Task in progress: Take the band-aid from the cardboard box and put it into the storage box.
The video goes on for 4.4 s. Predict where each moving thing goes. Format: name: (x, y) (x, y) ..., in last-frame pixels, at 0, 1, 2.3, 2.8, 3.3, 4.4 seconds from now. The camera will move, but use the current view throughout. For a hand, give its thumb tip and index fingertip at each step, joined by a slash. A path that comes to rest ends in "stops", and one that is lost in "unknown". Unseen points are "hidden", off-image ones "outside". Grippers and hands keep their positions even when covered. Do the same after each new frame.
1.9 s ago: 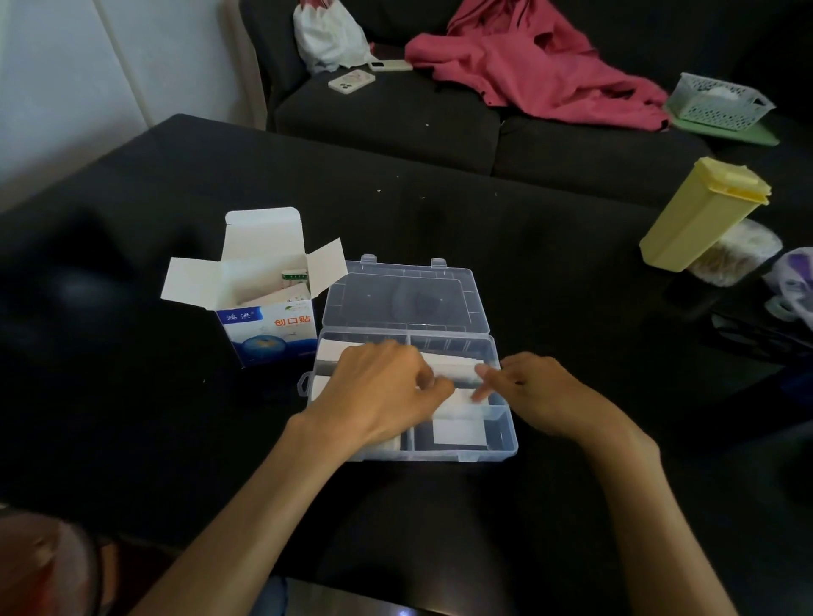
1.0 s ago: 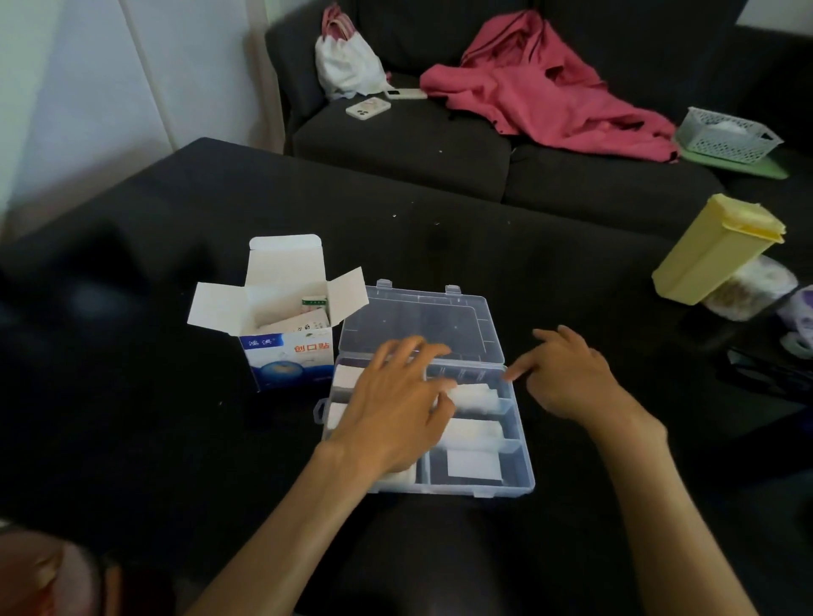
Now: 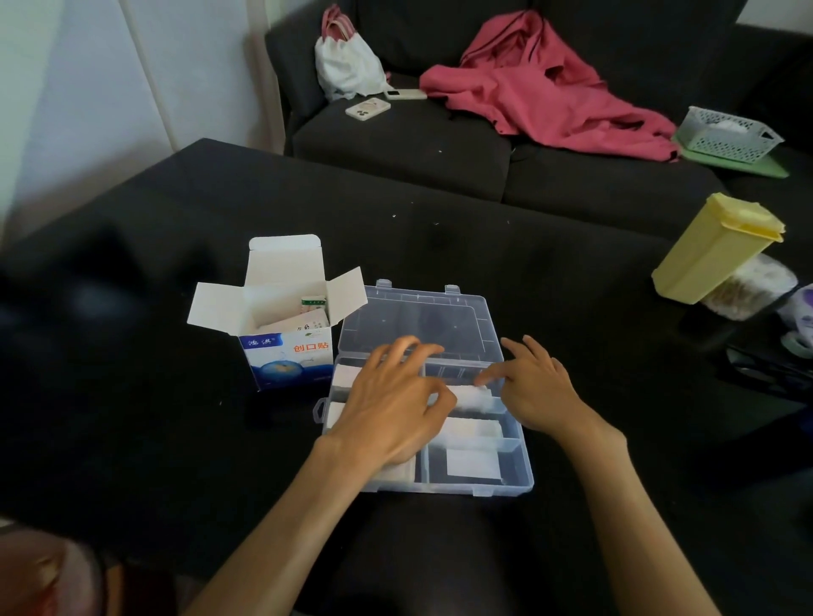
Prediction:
left hand: (453, 382)/(451, 391) (230, 309)/(219, 282) (246, 322)/(241, 286) (246, 318)/(242, 286) (247, 317)/(241, 284) (231, 294)/(219, 274)
right hand: (499, 376)/(467, 370) (303, 289)/(291, 280) (289, 343)/(280, 328) (288, 318)/(290, 307) (277, 325)/(281, 314) (291, 306)/(299, 291)

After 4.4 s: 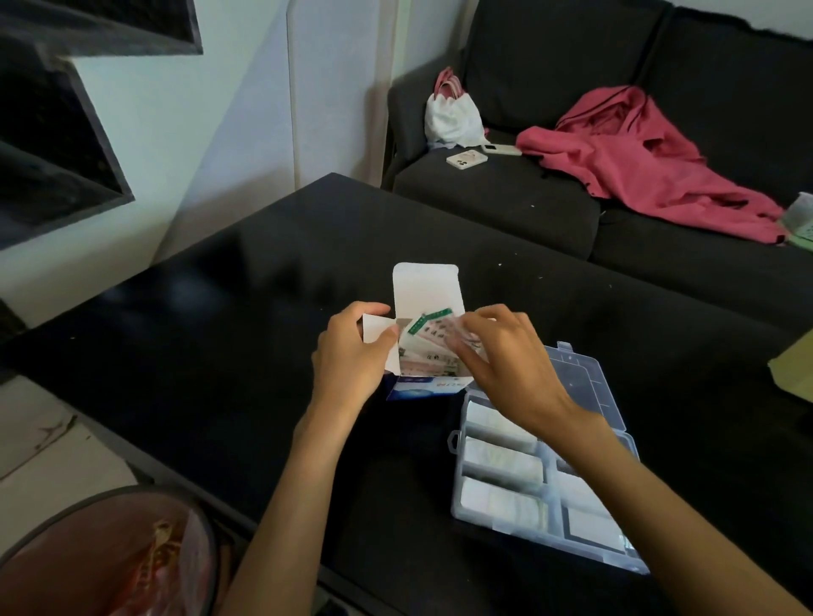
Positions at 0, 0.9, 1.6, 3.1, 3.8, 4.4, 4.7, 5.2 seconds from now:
bunch of wrapped band-aids: (440, 339) (554, 410) (552, 414) (539, 402) (536, 401) (538, 397) (534, 402) (565, 420)
few wrapped band-aids: hidden (586, 392) (632, 404) (589, 483) (577, 486) (579, 485) (574, 486) (597, 491)
left hand: (397, 322)/(386, 302) (574, 386)/(559, 382) (562, 400)/(561, 399) (547, 386)/(535, 378) (544, 385)/(531, 377) (547, 380)/(535, 373) (545, 387)/(534, 379) (588, 400)/(574, 407)
right hand: (449, 342)/(453, 329) (574, 412)/(548, 412) (623, 413)/(608, 413) (597, 480)/(569, 464) (573, 482)/(569, 472) (595, 475)/(583, 493) (580, 464)/(577, 483) (594, 428)/(591, 432)

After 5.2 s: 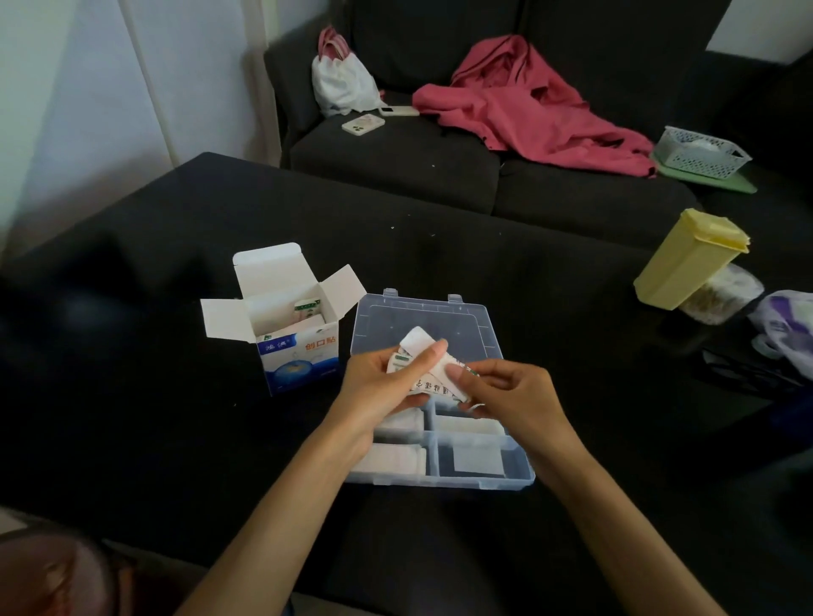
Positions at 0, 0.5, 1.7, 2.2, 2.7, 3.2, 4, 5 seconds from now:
bunch of wrapped band-aids: (426, 366) (396, 342) (425, 359) (415, 361) (415, 369) (439, 364) (448, 371) (474, 382)
thin stack of wrapped band-aids: (445, 371) (490, 382) hidden (467, 397) (467, 397) hidden hidden hidden
left hand: (444, 343)/(436, 353) (395, 337)/(393, 329) (428, 364)/(430, 345) (415, 351)/(416, 308) (419, 338)/(423, 350) (416, 335)/(428, 338) (451, 375)/(466, 359) (463, 399)/(462, 359)
right hand: (449, 368)/(450, 373) (502, 384)/(499, 374) (435, 356)/(433, 355) (435, 360)/(439, 362) (490, 327)/(486, 316) (453, 352)/(452, 346) (477, 327)/(437, 350) (482, 378)/(476, 356)

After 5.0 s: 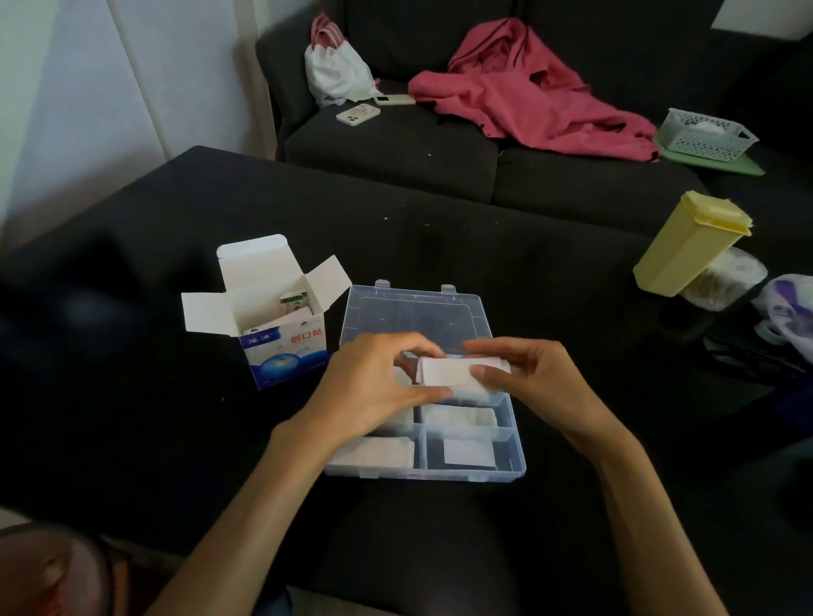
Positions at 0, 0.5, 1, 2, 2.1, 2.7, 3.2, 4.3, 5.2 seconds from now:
bunch of wrapped band-aids: (460, 373) (456, 410) (460, 420) (468, 419) (468, 419) (464, 420) stops
left hand: (451, 391)/(450, 350) (434, 391)/(450, 373) (439, 400)/(452, 394) (442, 399)/(456, 388) (443, 398)/(456, 390) (442, 397)/(457, 385) (216, 279)/(199, 239) (242, 296)/(251, 302) (225, 290)/(233, 309)
right hand: (471, 369)/(463, 347) (461, 406)/(452, 402) (455, 414)/(454, 402) (479, 400)/(492, 392) (476, 399)/(475, 390) (466, 403)/(476, 399) (400, 337)/(395, 321) (288, 342)/(283, 323) (273, 327)/(270, 318)

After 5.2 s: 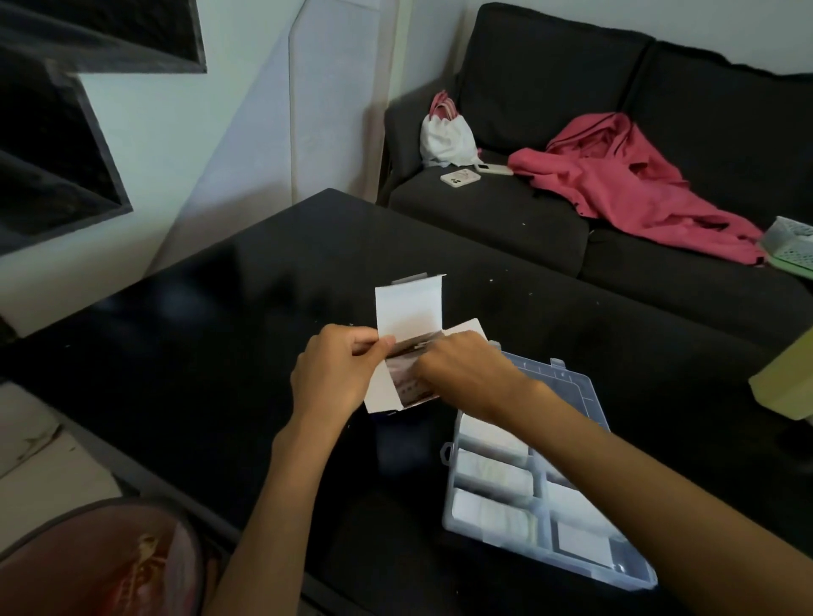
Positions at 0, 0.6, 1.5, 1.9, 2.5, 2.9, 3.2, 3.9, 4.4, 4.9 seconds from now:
white and blue cardboard band-aid box: (413, 363) (408, 374) (419, 379) stops
bunch of green and pink wrapped band-aids: (417, 370) (432, 329) (579, 437) (571, 431) (533, 412) (531, 407) (534, 408) (530, 402) (529, 405) (546, 418)
few green and pink wrapped band-aids: hidden hidden hidden (614, 431) (642, 441) (624, 475) (590, 499) (576, 496) (584, 503) (608, 507)
left hand: (390, 332)/(388, 349) (357, 307)/(345, 301) (583, 421)/(587, 422) (572, 430)/(575, 421) (542, 406)/(533, 392) (538, 401)/(530, 389) (541, 401)/(530, 388) (537, 396)/(528, 386) (540, 398)/(525, 386) (556, 417)/(547, 408)
right hand: (417, 372)/(411, 362) (449, 336)/(441, 333) (589, 449)/(579, 444) (581, 442)/(568, 442) (628, 446)/(606, 438) (619, 486)/(614, 480) (583, 484)/(579, 470) (623, 500)/(574, 501) (626, 519)/(589, 491) (606, 441)/(597, 433)

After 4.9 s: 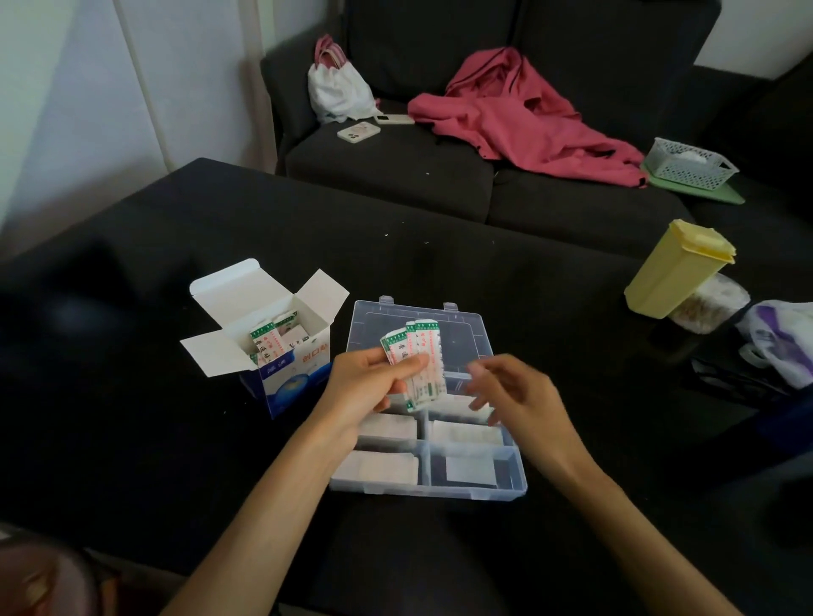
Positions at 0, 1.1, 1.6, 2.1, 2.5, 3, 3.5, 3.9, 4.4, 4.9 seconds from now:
bunch of green and pink wrapped band-aids: (417, 362) (433, 357) (437, 357) (430, 369) (441, 356) (462, 380) (470, 418) (463, 434) stops
left hand: (424, 359)/(419, 352) (423, 353)/(424, 343) (440, 356)/(434, 346) (436, 336)/(433, 360) (433, 341)/(427, 320) (460, 371)/(453, 341) (478, 405)/(483, 381) (455, 415)/(454, 401) (448, 411)/(458, 399) (452, 415)/(458, 408)
right hand: (467, 372)/(461, 367) (469, 362)/(462, 362) (441, 368)/(433, 362) (452, 388)/(450, 363) (483, 351)/(477, 333) (485, 382)/(477, 361) (490, 424)/(484, 406) (469, 419)/(464, 405) (459, 413)/(466, 406) (479, 424)/(501, 413)

